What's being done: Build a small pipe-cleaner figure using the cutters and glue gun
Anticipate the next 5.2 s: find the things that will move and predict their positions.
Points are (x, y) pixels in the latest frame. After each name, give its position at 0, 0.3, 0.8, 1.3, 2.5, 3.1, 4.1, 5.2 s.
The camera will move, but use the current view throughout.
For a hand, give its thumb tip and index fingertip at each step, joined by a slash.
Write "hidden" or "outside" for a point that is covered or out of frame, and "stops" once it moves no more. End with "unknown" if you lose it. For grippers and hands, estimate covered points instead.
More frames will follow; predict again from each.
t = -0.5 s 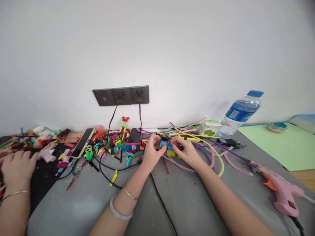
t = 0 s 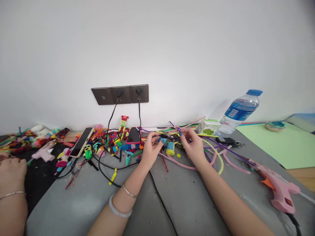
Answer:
blue and black pipe-cleaner figure: (162, 140) (163, 141) (162, 140) (161, 139) (156, 135) (154, 137) (157, 134) (159, 136)
black and yellow cutters: (177, 144) (177, 144) (177, 144) (176, 144) (181, 124) (202, 121) (169, 146) (166, 152)
left hand: (164, 141)/(160, 136) (164, 141)/(163, 136) (162, 138)/(159, 135) (165, 142)/(160, 135) (160, 137)/(157, 134) stops
right hand: (182, 135)/(180, 134) (190, 133)/(191, 123) (180, 140)/(178, 139) (179, 147)/(183, 146) (183, 133)/(178, 129) (202, 130)/(201, 139) (181, 138)/(189, 152) (173, 143)/(183, 153)

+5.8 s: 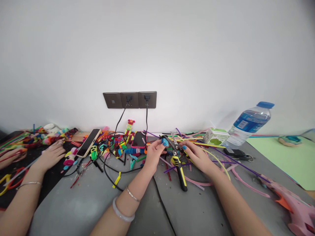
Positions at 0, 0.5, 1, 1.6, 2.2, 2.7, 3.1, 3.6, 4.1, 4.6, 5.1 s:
right hand: (183, 147)/(179, 148) (181, 146)/(181, 147) (177, 149)/(178, 148) (179, 147)/(179, 149) (178, 148)/(178, 148) (181, 147)/(178, 149) (180, 147)/(177, 150) (180, 148)/(176, 150) (179, 148)/(177, 152) (179, 149)/(177, 153) (176, 153)/(174, 148)

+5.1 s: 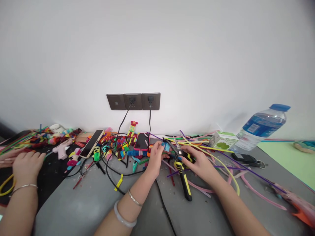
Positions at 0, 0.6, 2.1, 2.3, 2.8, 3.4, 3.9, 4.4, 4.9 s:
black and yellow cutters: (180, 165) (181, 165) (182, 166) (182, 166) (182, 166) (183, 167) (182, 167) (187, 168) (186, 168)
left hand: (166, 144)/(165, 148) (167, 143)/(166, 147) (170, 146)/(166, 146) stops
right hand: (180, 156)/(178, 151) (181, 155)/(179, 152) (182, 156)/(177, 146) (181, 156)/(177, 149) (181, 157)/(176, 152) (182, 157)/(181, 154) (181, 157)/(180, 153) (187, 153)/(186, 156) (183, 153)/(182, 153)

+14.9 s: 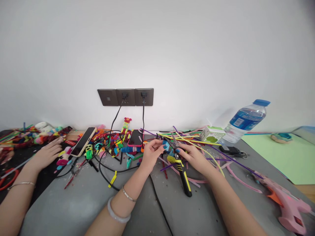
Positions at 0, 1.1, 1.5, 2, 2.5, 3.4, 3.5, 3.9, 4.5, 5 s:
black and yellow cutters: (180, 164) (180, 164) (180, 164) (180, 164) (180, 164) (189, 154) (193, 156) (188, 157) stops
right hand: (176, 149)/(172, 151) (175, 149)/(171, 150) (175, 149)/(171, 151) (175, 149)/(173, 152) (175, 150)/(172, 152) (190, 138)/(194, 149) (192, 136)/(195, 148) (188, 143)/(193, 151) (187, 143)/(187, 150) (188, 142)/(187, 149)

